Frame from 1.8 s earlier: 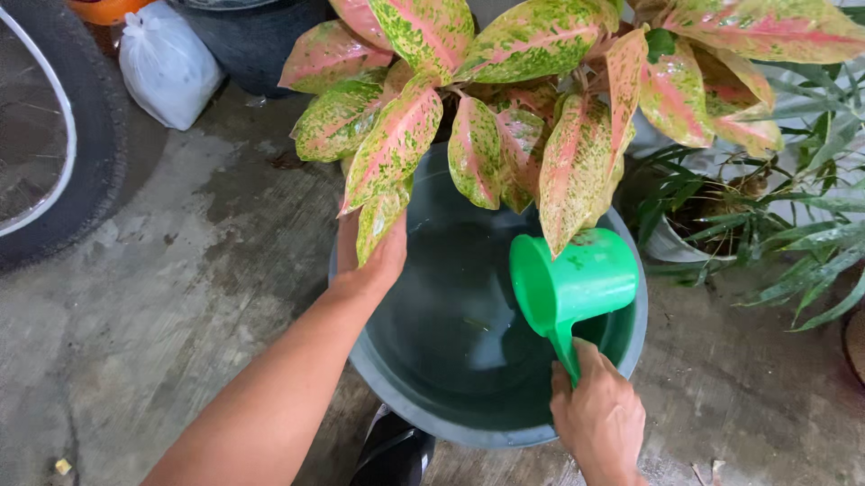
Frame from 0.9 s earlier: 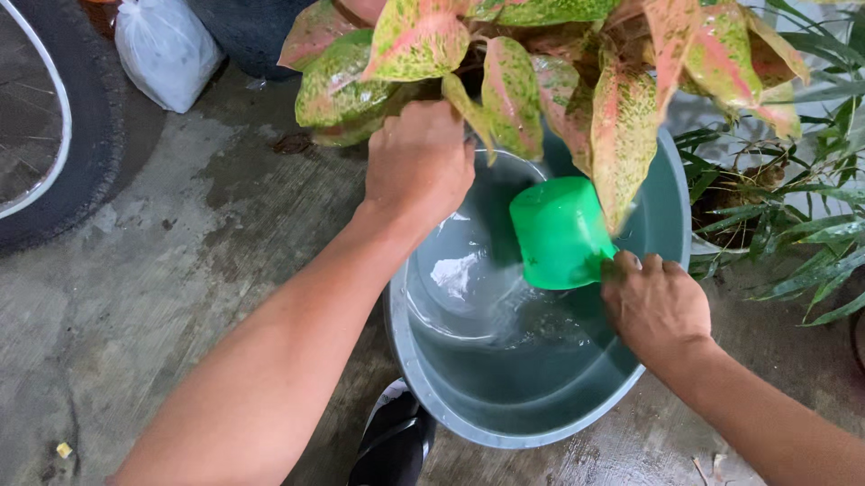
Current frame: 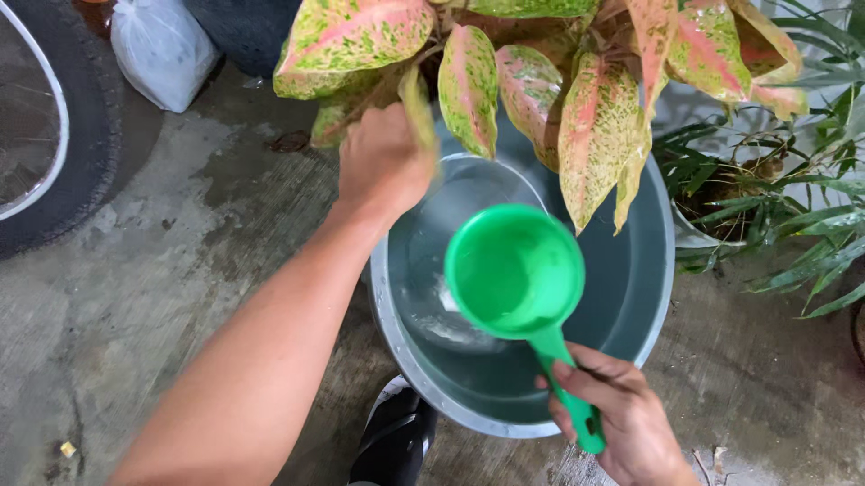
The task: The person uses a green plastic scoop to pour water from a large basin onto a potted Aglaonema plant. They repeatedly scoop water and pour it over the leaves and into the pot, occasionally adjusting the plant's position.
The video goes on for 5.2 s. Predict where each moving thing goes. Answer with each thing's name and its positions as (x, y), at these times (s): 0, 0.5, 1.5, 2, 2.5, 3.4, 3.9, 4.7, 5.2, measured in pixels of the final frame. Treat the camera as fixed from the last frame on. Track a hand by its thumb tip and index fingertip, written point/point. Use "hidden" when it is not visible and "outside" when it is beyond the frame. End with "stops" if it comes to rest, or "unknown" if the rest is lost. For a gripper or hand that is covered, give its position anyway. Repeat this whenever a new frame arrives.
green plastic scoop: (516, 277) (622, 235) (802, 154) outside outside outside outside outside outside
large gray basin: (522, 274) (499, 262) (538, 272) stops
left hand: (431, 142)/(415, 125) (382, 196)/(373, 173) (632, 169)/(611, 152) (607, 122)/(596, 132) (624, 159)/(608, 136) (577, 175)/(571, 161) (600, 156)/(596, 151) (621, 164)/(621, 156) (602, 157)/(604, 147)
right hand: (562, 366)/(537, 345) (647, 355)/(613, 343) (754, 256)/(733, 248) outside/(857, 141) outside outside outside outside outside

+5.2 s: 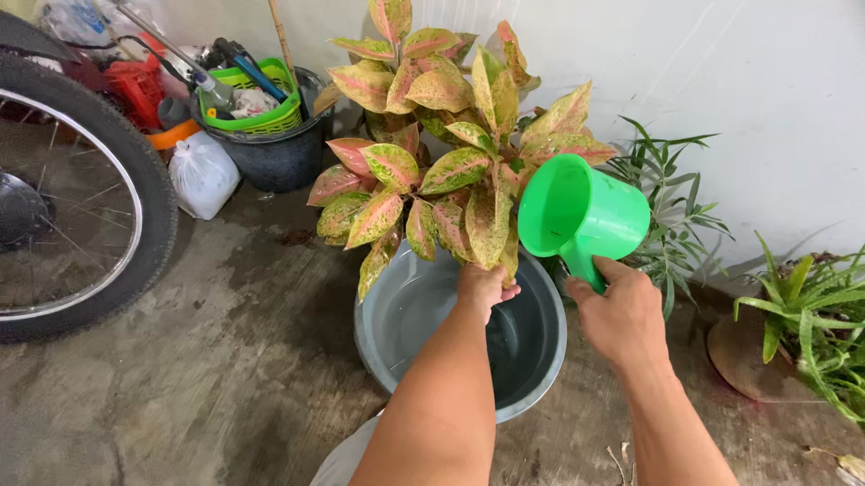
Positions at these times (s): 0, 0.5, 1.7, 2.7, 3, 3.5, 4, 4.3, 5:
green plastic scoop: (582, 212) (582, 211) (595, 172) (554, 186) (552, 180) (555, 185) (556, 182) (555, 187) (555, 198)
left hand: (502, 268)/(503, 262) (503, 275)/(506, 265) (488, 210)/(475, 198) (495, 234)/(488, 253) (503, 249)/(492, 254) (498, 243)/(495, 258) (494, 246)/(490, 256) (493, 235)/(485, 262) (493, 249)/(490, 250)
right hand: (573, 281)/(582, 260) (573, 279)/(580, 258) (590, 247)/(600, 230) (556, 256)/(568, 228) (557, 253)/(563, 237) (557, 256)/(563, 242) (556, 254)/(563, 237) (557, 258)/(565, 238) (557, 267)/(565, 244)

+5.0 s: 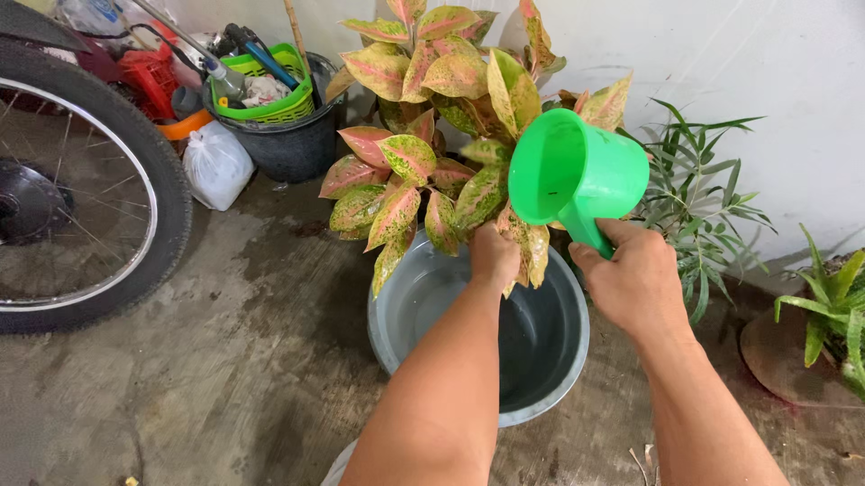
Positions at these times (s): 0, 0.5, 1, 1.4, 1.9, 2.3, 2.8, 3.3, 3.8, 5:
green plastic scoop: (577, 174) (578, 176) (577, 177) (576, 180) (572, 187) (575, 176) (584, 175) (580, 136) (585, 115) (565, 101)
left hand: (508, 230)/(505, 231) (510, 227)/(500, 231) (508, 232)/(504, 247) (507, 233)/(505, 237) (513, 240)/(508, 240) (459, 214)/(462, 242) (490, 209)/(476, 211) (496, 177)/(492, 192) (522, 165)/(511, 160) (489, 172)/(501, 157)
right hand: (577, 249)/(586, 224) (577, 250)/(587, 226) (576, 252)/(585, 229) (575, 256)/(584, 232) (569, 258)/(578, 232) (574, 251)/(584, 223) (584, 251)/(583, 244) (570, 203)/(584, 184) (581, 191)/(599, 181) (569, 164)/(580, 156)

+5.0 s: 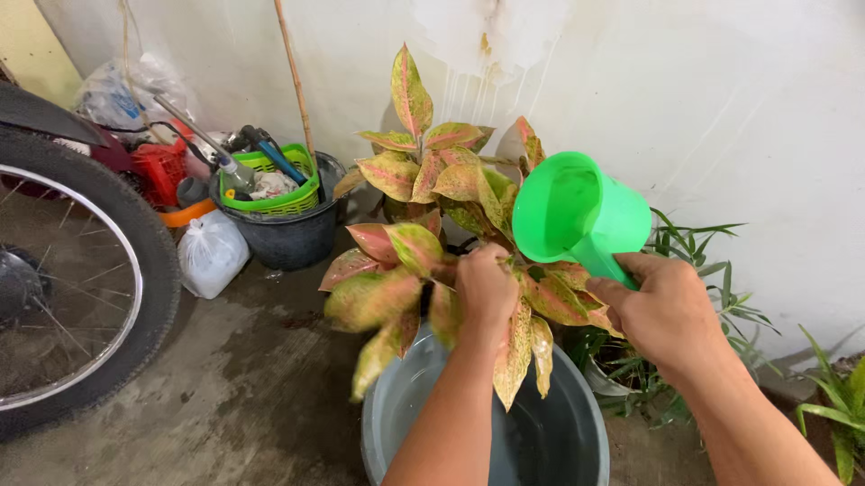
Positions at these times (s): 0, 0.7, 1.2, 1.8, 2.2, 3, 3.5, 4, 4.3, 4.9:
green plastic scoop: (581, 216) (576, 233) (581, 243) (634, 219) (634, 219) (591, 221) (569, 244) (578, 246) stops
left hand: (499, 270)/(509, 256) (507, 292)/(503, 297) (510, 296)/(515, 302) (531, 278)/(503, 248) (530, 220)/(501, 206) (482, 241)/(481, 248) (499, 304)/(515, 283) (502, 293)/(506, 305) (517, 303)/(516, 293) (516, 298)/(515, 295)
right hand: (589, 278)/(597, 267) (586, 304)/(592, 288) (590, 312)/(604, 295) (642, 301)/(636, 293) (646, 301)/(642, 297) (601, 296)/(605, 288) (576, 313)/(587, 295) (588, 318)/(596, 302) (592, 315)/(607, 299) (583, 320)/(597, 294)

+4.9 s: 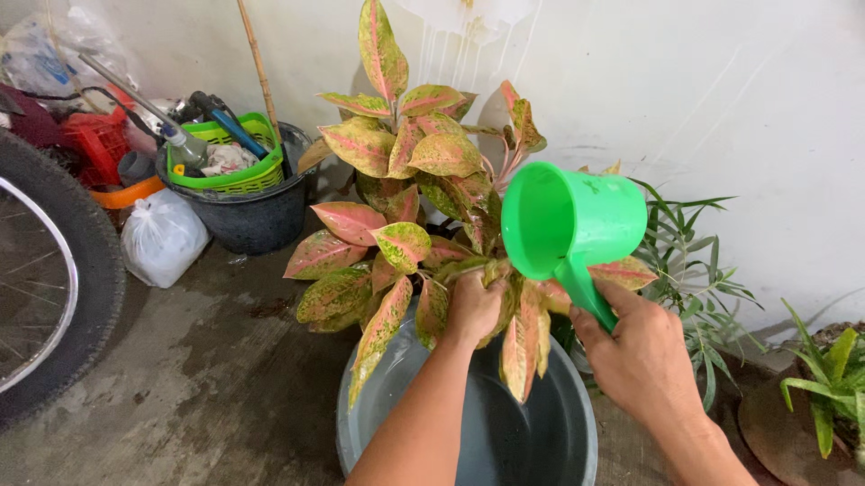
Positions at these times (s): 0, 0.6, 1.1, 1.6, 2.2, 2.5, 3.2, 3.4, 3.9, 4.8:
green plastic scoop: (572, 224) (565, 225) (573, 212) (566, 218) (570, 218) (570, 216) (635, 356) (578, 410) (522, 410) (505, 407)
left hand: (502, 283)/(501, 279) (509, 271)/(503, 274) (505, 279)/(498, 275) (509, 277)/(498, 304) (498, 283)/(496, 290) (498, 282)/(484, 271) (445, 399)/(450, 373) (411, 394)/(413, 374) (363, 365)/(352, 346) (420, 302)/(418, 283)
right hand: (575, 311)/(590, 281) (577, 303)/(584, 290) (580, 304)/(599, 278) (573, 309)/(591, 283) (575, 312)/(594, 287) (581, 321)/(594, 286) (583, 449)/(607, 439) outside/(564, 473) outside/(527, 471) (561, 469)/(559, 452)

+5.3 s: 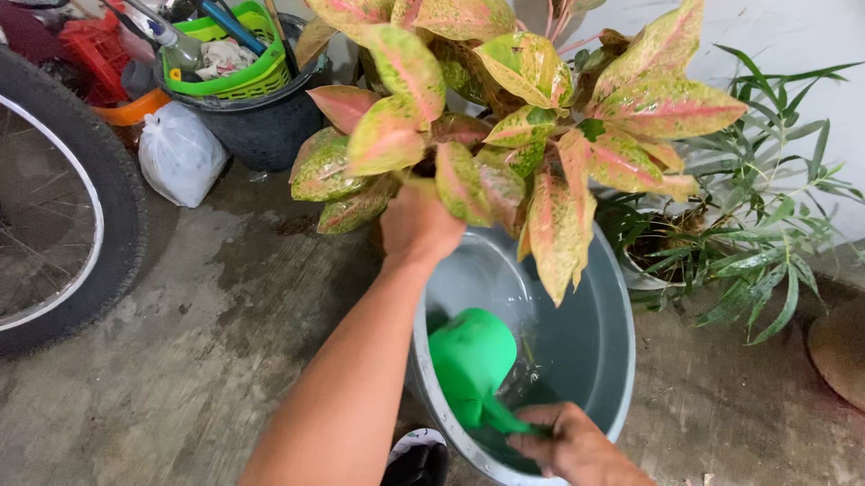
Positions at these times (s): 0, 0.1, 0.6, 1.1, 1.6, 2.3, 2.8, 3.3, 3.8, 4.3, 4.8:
green plastic scoop: (472, 359) (463, 363) (526, 325) (627, 305) (589, 280) (582, 273) (610, 274) (708, 274) (745, 247) (770, 151) (814, 92)
large gray basin: (520, 340) (516, 343) (494, 336) (493, 317) stops
left hand: (461, 212)/(441, 198) (455, 206)/(430, 203) (384, 265)/(368, 258) (481, 287)/(476, 303) (587, 303)/(580, 301) (577, 290)/(578, 279) (600, 254)/(606, 246) (591, 305)/(574, 274) (636, 200)/(636, 205) (570, 176)/(570, 179) (590, 161)/(584, 156)
right hand: (524, 440)/(518, 425) (521, 434)/(512, 434) (572, 424)/(563, 418) (642, 411)/(646, 414) (619, 395)/(620, 409) (588, 370)/(586, 391) (607, 346)/(605, 366) (701, 357)/(694, 372) (726, 336)/(723, 359) (744, 269)/(741, 293) (788, 212)/(772, 241)

